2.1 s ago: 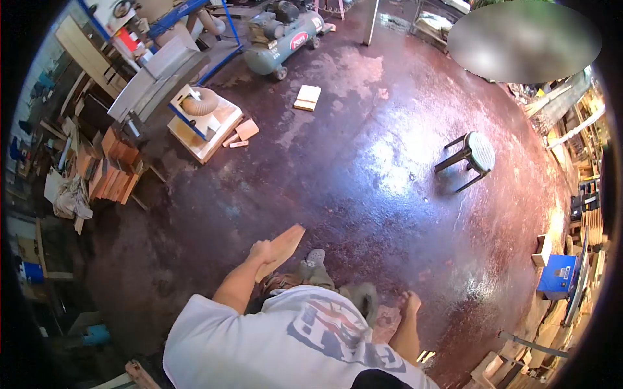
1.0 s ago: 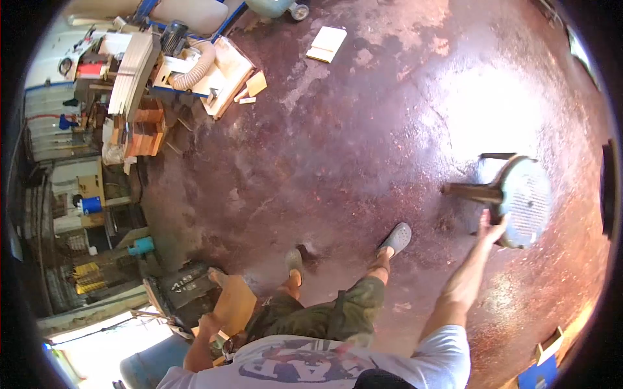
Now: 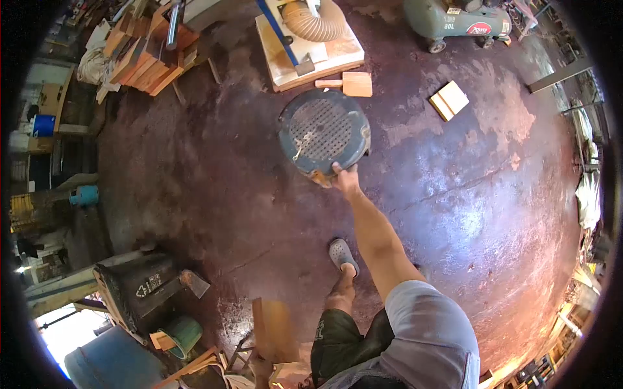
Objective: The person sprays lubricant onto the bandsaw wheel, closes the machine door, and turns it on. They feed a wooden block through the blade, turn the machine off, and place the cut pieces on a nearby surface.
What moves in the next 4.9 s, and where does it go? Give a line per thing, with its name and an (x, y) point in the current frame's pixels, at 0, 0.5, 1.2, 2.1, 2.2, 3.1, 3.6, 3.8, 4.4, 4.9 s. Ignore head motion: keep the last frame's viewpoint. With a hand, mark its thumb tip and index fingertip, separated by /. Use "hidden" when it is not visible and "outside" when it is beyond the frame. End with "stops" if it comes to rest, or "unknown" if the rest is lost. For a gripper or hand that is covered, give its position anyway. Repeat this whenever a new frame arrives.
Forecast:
thick wooden block: (274, 331) (332, 308) hidden (487, 162) (493, 173) (413, 283) (135, 205) (103, 183) (63, 133) (81, 66)
pale flat wooden boards: (449, 100) (449, 100) (454, 95) outside stops
left hand: (273, 353)/(263, 352) (338, 321)/(322, 318) (431, 193)/(417, 194) (491, 166)/(477, 173) (498, 179)/(486, 188) (469, 314)/(432, 334) (207, 288)/(140, 251) (129, 261)/(102, 250) (60, 164)/(61, 158) (64, 106)/(73, 95)
right hand: (334, 163)/(345, 157) (438, 163)/(441, 160) (449, 112)/(449, 108) outside outside (424, 261)/(381, 234) (139, 180)/(152, 199) (93, 173)/(107, 187) (65, 122)/(83, 105) (73, 79)/(96, 58)

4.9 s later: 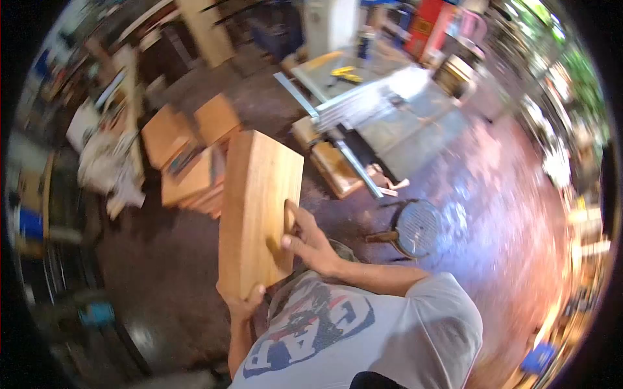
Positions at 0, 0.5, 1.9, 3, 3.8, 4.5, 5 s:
thick wooden block: (259, 214) (359, 120) (373, 91) (376, 92) stops
left hand: (260, 284)/(242, 258) (333, 161)/(336, 121) (340, 119)/(352, 84) (340, 114)/(355, 83) stops
right hand: (283, 241)/(292, 205) (362, 136)/(374, 130) (337, 136)/(374, 107) (340, 135)/(376, 107) (341, 128)/(370, 106) (342, 129)/(370, 108) (342, 133)/(367, 114)

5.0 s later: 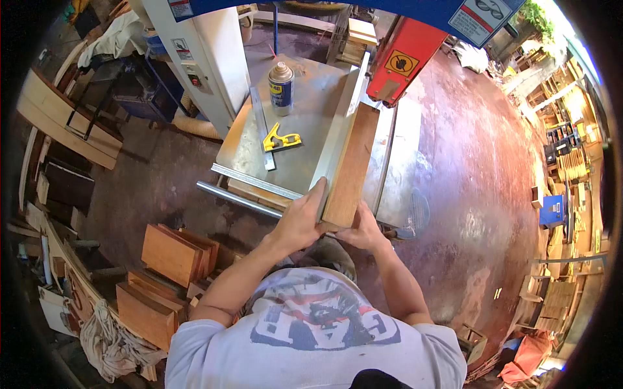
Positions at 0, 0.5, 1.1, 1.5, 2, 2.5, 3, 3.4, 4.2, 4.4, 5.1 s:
thick wooden block: (352, 167) (353, 165) (353, 163) (353, 161) (353, 160) (352, 159) (352, 157) (354, 155) stops
left hand: (335, 228)/(321, 177) (338, 227)/(329, 180) (340, 224)/(335, 179) (342, 225)/(336, 178) (344, 223)/(337, 176) (344, 221)/(339, 174) (346, 216)/(344, 172) (347, 214)/(343, 163) (346, 210)/(344, 166) (347, 210)/(343, 164) (345, 206)/(346, 160)
right hand: (335, 233)/(343, 190) (334, 231)/(349, 181) (336, 228)/(355, 176) (336, 227)/(357, 174) (337, 226)/(358, 174) (336, 223)/(358, 171) (341, 219)/(360, 170) (340, 217)/(361, 167) (341, 215)/(360, 164) unknown

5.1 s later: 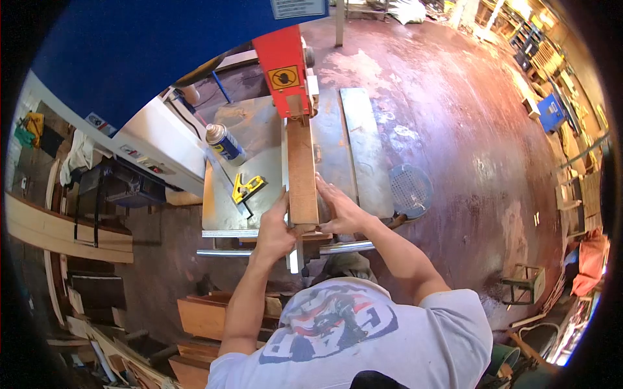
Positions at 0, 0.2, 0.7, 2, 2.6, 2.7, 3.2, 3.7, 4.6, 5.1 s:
thick wooden block: (302, 172) (301, 170) (301, 168) (301, 163) (302, 161) (301, 160) (300, 157) stops
left hand: (314, 226)/(295, 185) (315, 226)/(295, 184) (313, 220)/(295, 184) (313, 212)/(295, 174) (312, 209)/(296, 170) (312, 208)/(296, 171) (313, 203)/(297, 167) (313, 200)/(295, 162) (314, 195)/(292, 157) (313, 193)/(292, 155)
right hand: (322, 228)/(318, 176) (321, 227)/(317, 174) (320, 224)/(316, 170) (319, 215)/(316, 162) (318, 211)/(313, 159) (319, 210)/(313, 159) (318, 207)/(312, 156) (319, 204)/(314, 153) unknown

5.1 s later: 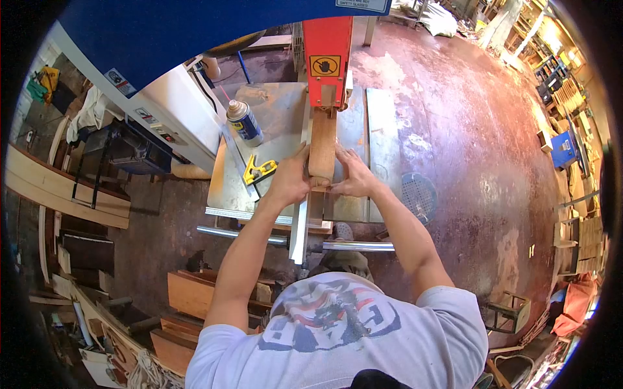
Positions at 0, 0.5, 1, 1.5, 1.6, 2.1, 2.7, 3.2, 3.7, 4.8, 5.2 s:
left hand: (329, 187)/(313, 145) (331, 183)/(313, 141) (330, 179)/(316, 139) (332, 174)/(318, 139) (333, 173)/(319, 138) (334, 170)/(319, 134) (333, 164)/(317, 127) (328, 161)/(313, 127) (329, 159)/(310, 130) (308, 151)/(305, 144) (310, 150)/(307, 142)
right hand: (330, 190)/(334, 140) (331, 186)/(333, 138) (332, 184)/(335, 135) (332, 180)/(337, 130) (333, 179)/(337, 130) (332, 175)/(334, 128) (320, 59)/(315, 58) (322, 58)/(317, 60) (323, 65)/(315, 66) stops

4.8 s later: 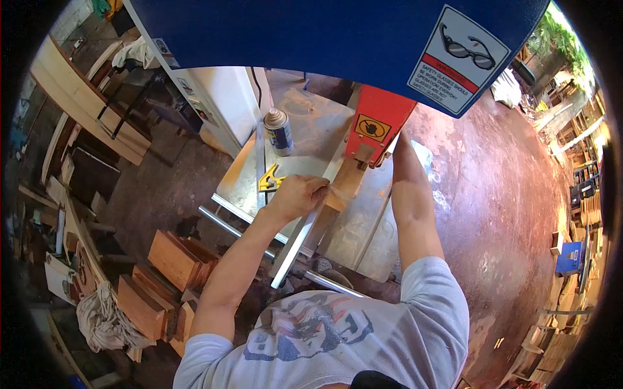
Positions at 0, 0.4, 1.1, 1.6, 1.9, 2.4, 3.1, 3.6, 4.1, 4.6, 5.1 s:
left hand: (326, 191)/(326, 183) (328, 190)/(330, 181) (329, 186)/(332, 178) (328, 182)/(333, 175) (330, 181)/(334, 174) (332, 179)/(333, 174) (334, 176)/(336, 169) (337, 173)/(335, 169) (335, 171)/(339, 163) stops
right hand: (373, 106)/(366, 104) (372, 104)/(366, 102) (373, 100)/(366, 98) (372, 97)/(365, 96) (371, 98)/(365, 96) (370, 95)/(364, 93) (370, 92)/(364, 91) (369, 88)/(364, 87) (369, 86)/(363, 85) (369, 84)/(363, 83) (370, 81)/(365, 80)

